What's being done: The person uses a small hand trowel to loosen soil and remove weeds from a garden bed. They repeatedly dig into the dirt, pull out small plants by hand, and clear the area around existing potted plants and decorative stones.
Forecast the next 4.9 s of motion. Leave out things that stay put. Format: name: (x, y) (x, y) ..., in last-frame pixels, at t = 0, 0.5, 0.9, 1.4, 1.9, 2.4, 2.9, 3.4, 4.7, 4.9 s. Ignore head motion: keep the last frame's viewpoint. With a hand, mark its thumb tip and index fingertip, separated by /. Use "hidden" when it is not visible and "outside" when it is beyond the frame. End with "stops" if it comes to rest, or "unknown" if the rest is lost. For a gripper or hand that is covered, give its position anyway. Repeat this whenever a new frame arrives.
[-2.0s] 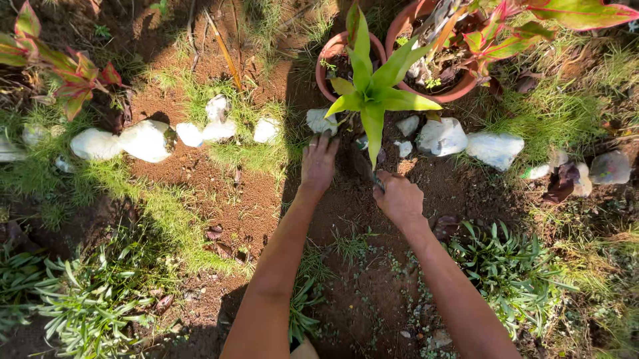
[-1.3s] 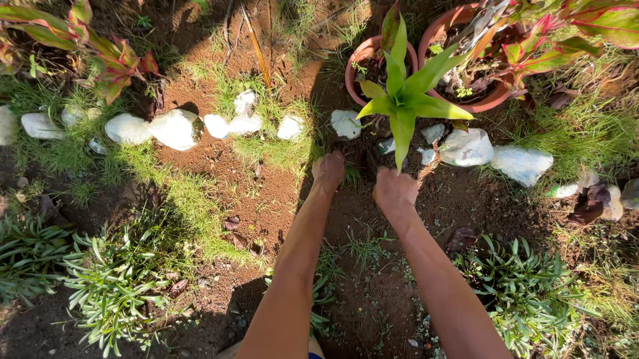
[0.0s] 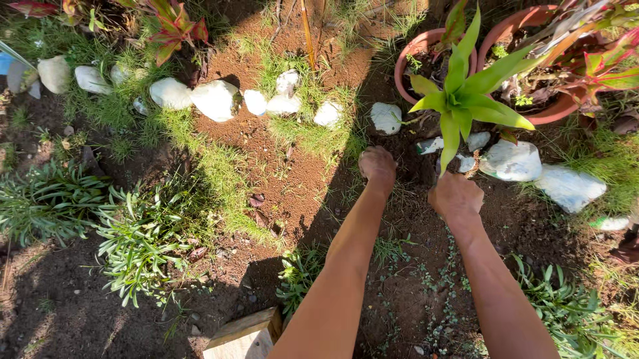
small hand trowel: hidden hidden hidden (441, 185) (411, 164) (410, 167) (441, 191) (431, 178) (466, 210) (455, 204)
left hand: (394, 166)/(370, 154) (381, 168)/(376, 157) (374, 162)/(369, 157) (392, 149)/(369, 168) (365, 159)/(362, 160) (404, 218)/(393, 218) (371, 185)/(377, 168) (377, 164)/(377, 166) (367, 176)/(355, 169) (368, 194)/(368, 194)
right hand: (437, 187)/(447, 186) (439, 170)/(448, 188) (436, 189)/(443, 184) (443, 192)/(448, 179) (429, 187)/(433, 174) (424, 186)/(425, 169) (451, 206)/(453, 189) (442, 194)/(447, 182) (472, 219)/(474, 212) (463, 215)/(466, 202)

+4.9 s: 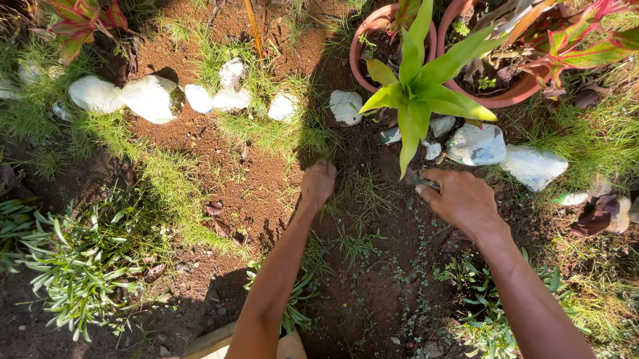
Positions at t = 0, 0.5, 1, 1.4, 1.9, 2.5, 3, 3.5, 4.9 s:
small hand trowel: (413, 178) (440, 197) (491, 220) (534, 246) outside outside (516, 344) (375, 350) (94, 252)
clump of thin grassy weeds: (366, 194) (355, 214) (344, 231) (422, 226) hidden hidden hidden hidden hidden
left hand: (331, 174)/(331, 173) (360, 214)/(371, 197) (330, 235)/(342, 217) (399, 224)/(413, 215) outside (609, 286)/(633, 279) (485, 220)/(500, 191) (352, 292)/(355, 263) outside
right hand: (422, 190)/(425, 175) (443, 209)/(446, 195) (496, 225)/(505, 224) (531, 254)/(539, 241) outside outside (443, 259)/(426, 262) (361, 315)/(353, 325) (60, 210)/(8, 221)

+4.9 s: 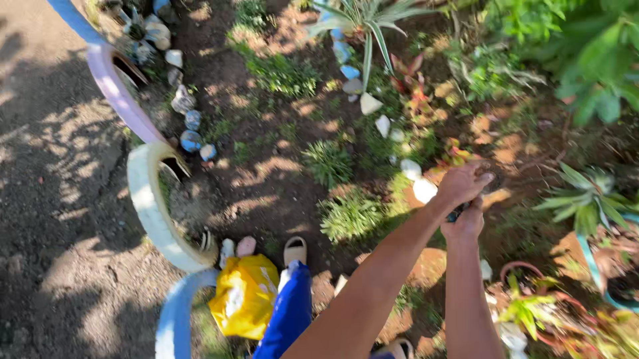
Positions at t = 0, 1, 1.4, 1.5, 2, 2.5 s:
small hand trowel: (458, 209) (353, 87) (336, 103) (336, 104) (323, 102) hidden
left hand: (491, 175)/(485, 163) (345, 73)/(343, 76) (321, 87)/(322, 91) (310, 90)/(311, 93) (284, 93)/(284, 95) (288, 67)/(282, 66)
right hand: (479, 195)/(465, 179) (359, 96)/(347, 94) (342, 101)/(336, 107) (339, 102)/(335, 110) (324, 106)/(328, 107) (319, 80)/(318, 82)

